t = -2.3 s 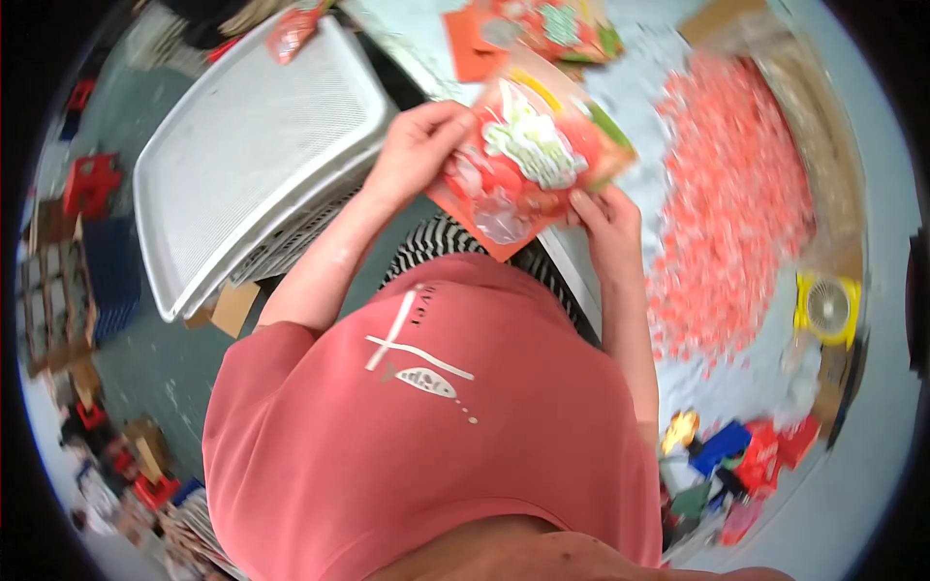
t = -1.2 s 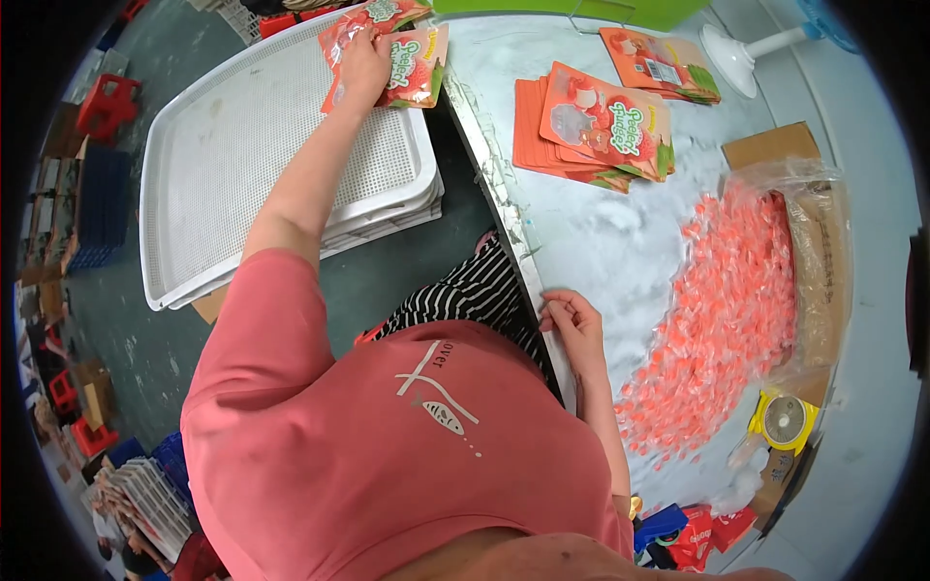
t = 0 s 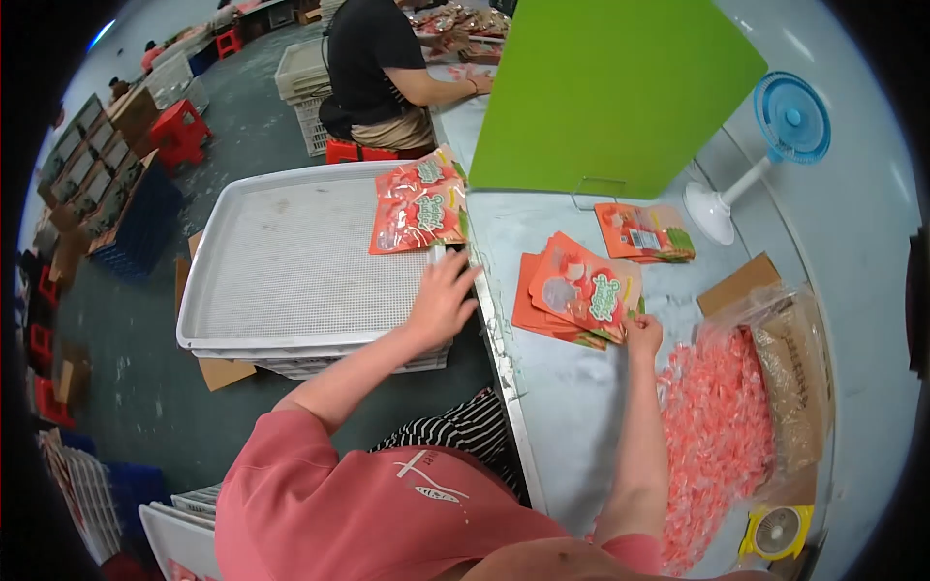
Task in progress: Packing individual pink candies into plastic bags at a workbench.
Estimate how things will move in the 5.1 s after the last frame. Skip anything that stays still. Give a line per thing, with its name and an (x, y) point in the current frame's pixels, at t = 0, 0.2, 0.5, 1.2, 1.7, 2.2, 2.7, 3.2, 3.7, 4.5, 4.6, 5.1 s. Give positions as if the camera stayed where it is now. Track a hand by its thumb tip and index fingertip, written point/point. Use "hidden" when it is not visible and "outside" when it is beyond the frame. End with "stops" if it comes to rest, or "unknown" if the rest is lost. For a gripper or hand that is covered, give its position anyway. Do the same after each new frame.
empty orange candy pouch: (587, 290) (591, 299) (590, 328) (550, 389) (556, 397) (538, 431) (574, 436) (581, 470) (568, 508) (555, 497) (558, 487) (528, 501)
small stack of flat orange pouches: (559, 290) (559, 290) (559, 290) (559, 290) (559, 290) (559, 290) (559, 290) (559, 290) (565, 367) (588, 311) (594, 319) (594, 319)
left hand: (471, 303)/(478, 268) (492, 336)/(505, 303) (525, 369)/(541, 343) (567, 417)/(555, 416) (558, 435)/(550, 432) (551, 468)/(546, 464) (558, 489)/(554, 482) (553, 529)/(554, 522) (581, 340)/(611, 347) (613, 299)/(631, 278) (609, 402)/(635, 394) (523, 506)/(564, 495)
right hand: (623, 314)/(633, 321) (631, 314)/(634, 322) (646, 339)/(649, 336) (563, 430)/(564, 430) (575, 442)/(583, 447) (576, 462)/(569, 449) (564, 480)/(568, 458) (591, 466)/(585, 446) (581, 507)/(573, 482) (564, 504)/(560, 486) (563, 498)/(562, 483) (522, 509)/(534, 478)

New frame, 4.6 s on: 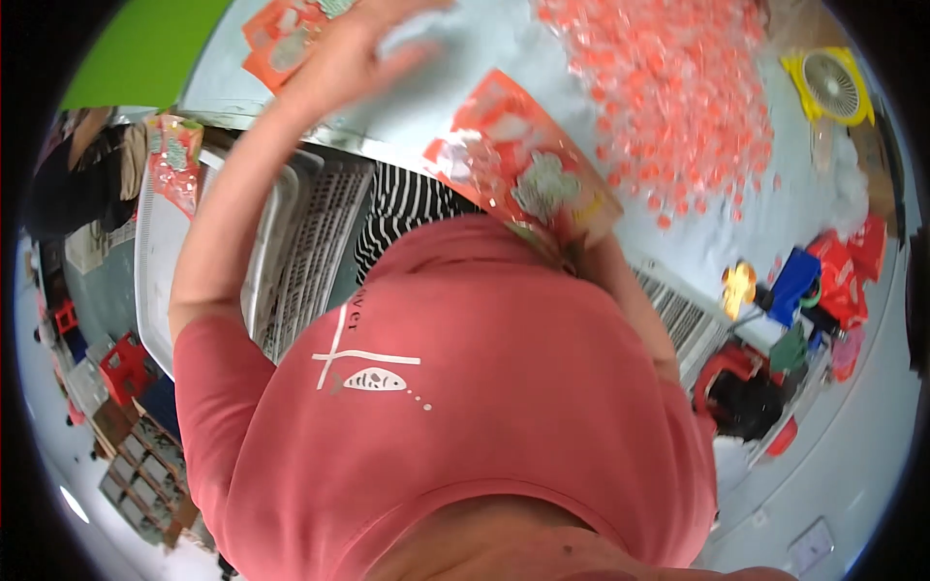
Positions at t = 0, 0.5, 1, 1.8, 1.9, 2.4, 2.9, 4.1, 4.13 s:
empty orange candy pouch: (523, 163) (499, 210) (493, 214) (500, 234) (499, 235) (435, 187) (379, 194) (369, 209) (368, 210)
left hand: (425, 45)/(443, 9) (494, 221)/(519, 170) (503, 238)/(524, 183) (500, 243)/(510, 192) (490, 227)/(498, 195) (415, 183)/(421, 174) (360, 205)/(365, 202) (346, 219)/(352, 212) (347, 220)/(352, 213)
right hand: (541, 169)/(530, 154) (497, 224)/(479, 181) (514, 244)/(503, 210) (527, 197)/(502, 211) (535, 204)/(519, 209) (562, 113)/(582, 76) (581, 110)/(576, 95) (406, 82)/(411, 39) (416, 79)/(419, 37)

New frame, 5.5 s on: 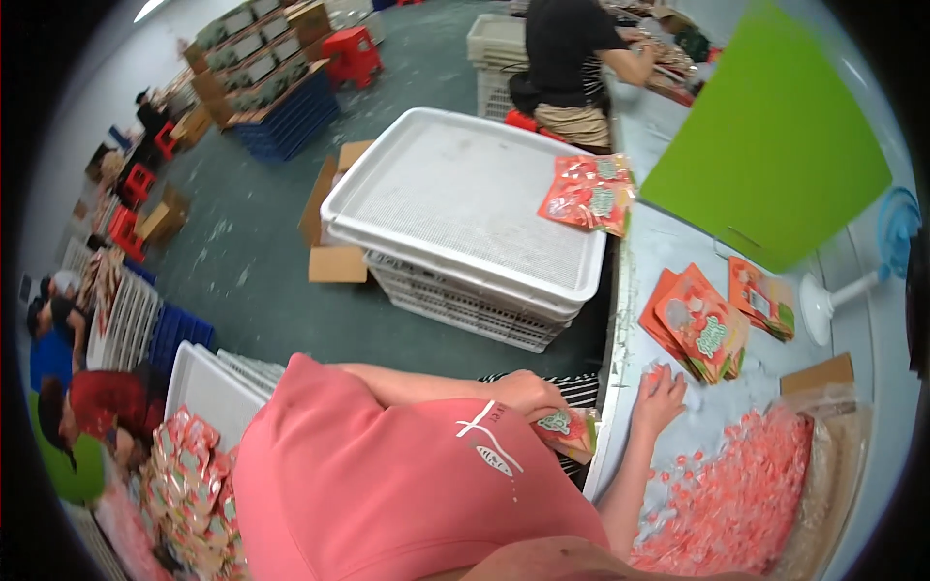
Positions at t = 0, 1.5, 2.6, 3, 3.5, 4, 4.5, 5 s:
empty orange candy pouch: (564, 428) (561, 423) (543, 406) (554, 440) (553, 443) (544, 447) stops
left hand: (552, 416)/(564, 412) (542, 415)/(542, 410) (537, 387)/(545, 388) (540, 412)/(555, 415) (541, 423)/(555, 425) stops
right hand: (648, 378)/(670, 367) (679, 423)/(690, 418) (620, 493)/(637, 483) (628, 496)/(648, 495) (621, 464)/(646, 452) (610, 507)/(623, 506) (618, 495)/(635, 484) (609, 479)/(637, 477)

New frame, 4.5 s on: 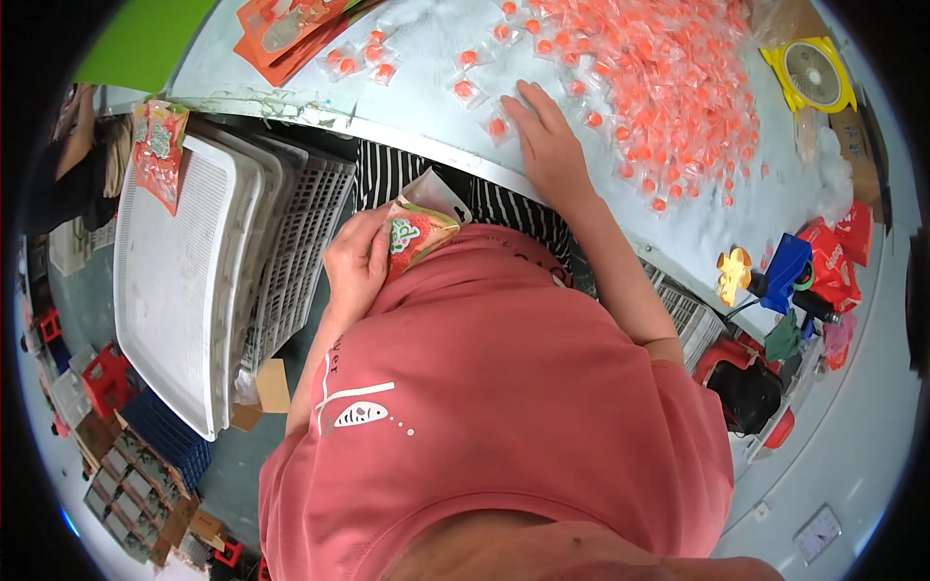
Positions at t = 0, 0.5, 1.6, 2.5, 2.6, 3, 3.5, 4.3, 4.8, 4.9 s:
bunch of wrapped pink candies: (491, 105) (490, 99) (474, 103) (412, 71) stops
bunch of wrapped pink candies: hidden hidden hidden (515, 29) (515, 35) (516, 58) (516, 90) (435, 85) (446, 73) (446, 73)
right hand: (525, 126)/(513, 101) (495, 134)/(503, 96) (504, 124)/(507, 91) (418, 54)/(422, 24) (456, 33)/(462, 6) (482, 65)/(477, 41) (559, 107)/(552, 96) (433, 93)/(437, 59) (543, 64)/(551, 46) (533, 74)/(538, 53)

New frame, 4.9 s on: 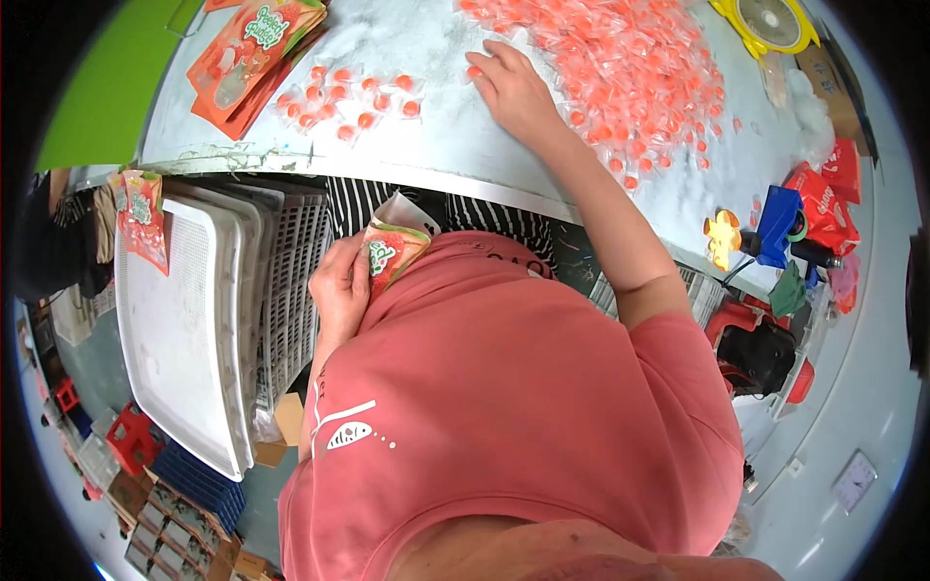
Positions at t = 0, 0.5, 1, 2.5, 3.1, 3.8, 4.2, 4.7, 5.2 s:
empty orange candy pouch: (391, 250) (390, 249) (387, 253) (406, 247) (406, 247) (385, 236) (377, 236) (382, 233) (392, 233)
bunch of wrapped pink candies: (480, 70) (489, 81) (484, 80) (494, 75) (471, 71) (448, 73) (451, 84) stops
right hand: (481, 77)/(481, 55) (542, 130)/(541, 120) (495, 111)/(505, 99) (556, 131)/(550, 115) (477, 74)/(481, 55) (432, 105)/(440, 75) (696, 105)/(702, 93) (740, 121)/(748, 125) (744, 173)/(748, 181)

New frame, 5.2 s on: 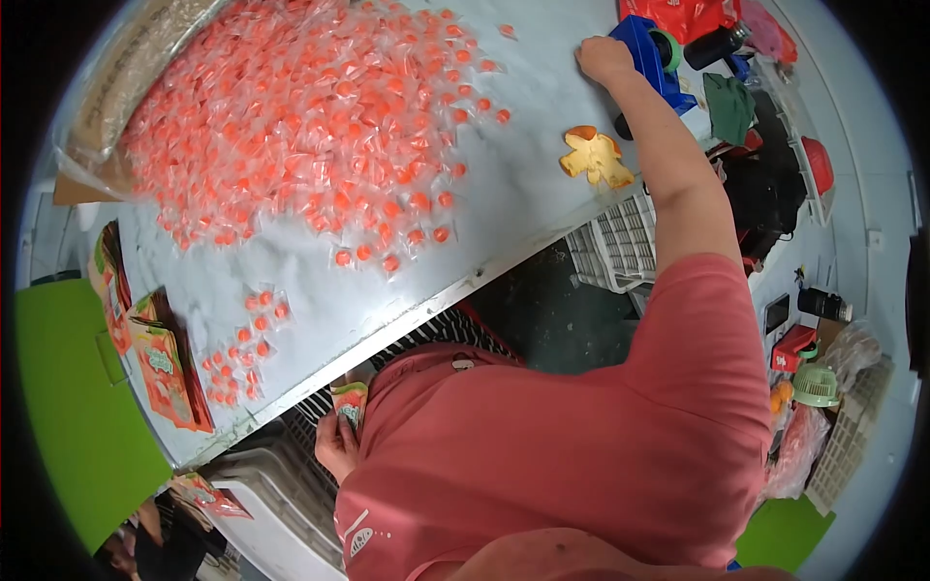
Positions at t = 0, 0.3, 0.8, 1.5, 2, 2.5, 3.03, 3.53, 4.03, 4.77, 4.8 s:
empty orange candy pouch: (349, 405) (350, 407) (358, 405) (356, 421) (354, 424) (348, 429) (349, 430) (352, 435) (346, 438) (284, 457) (285, 458)
bunch of wrapped pink candies: (266, 304) (266, 304) (266, 304) (266, 304) (267, 309) (280, 292) (281, 290) (262, 316) (252, 321) hidden hidden
left hand: (339, 419)/(340, 417) (340, 422)/(340, 421) (343, 427)/(340, 419) (347, 424)/(342, 413) (343, 428)/(338, 417) (338, 430)/(332, 420) (339, 431)/(333, 421) (343, 434)/(336, 424) (337, 440)/(330, 429) (306, 468)/(296, 461) (308, 469)/(298, 460)
right hand: (577, 53)/(590, 53) (596, 59)/(600, 66) (509, 36)/(510, 25) (461, 73)/(464, 43) (271, 312)/(248, 309) (275, 291)/(253, 288) (271, 288)/(256, 280) (277, 345)/(238, 317) (264, 336)/(238, 318) (222, 285)/(206, 286) (221, 285)/(205, 287)

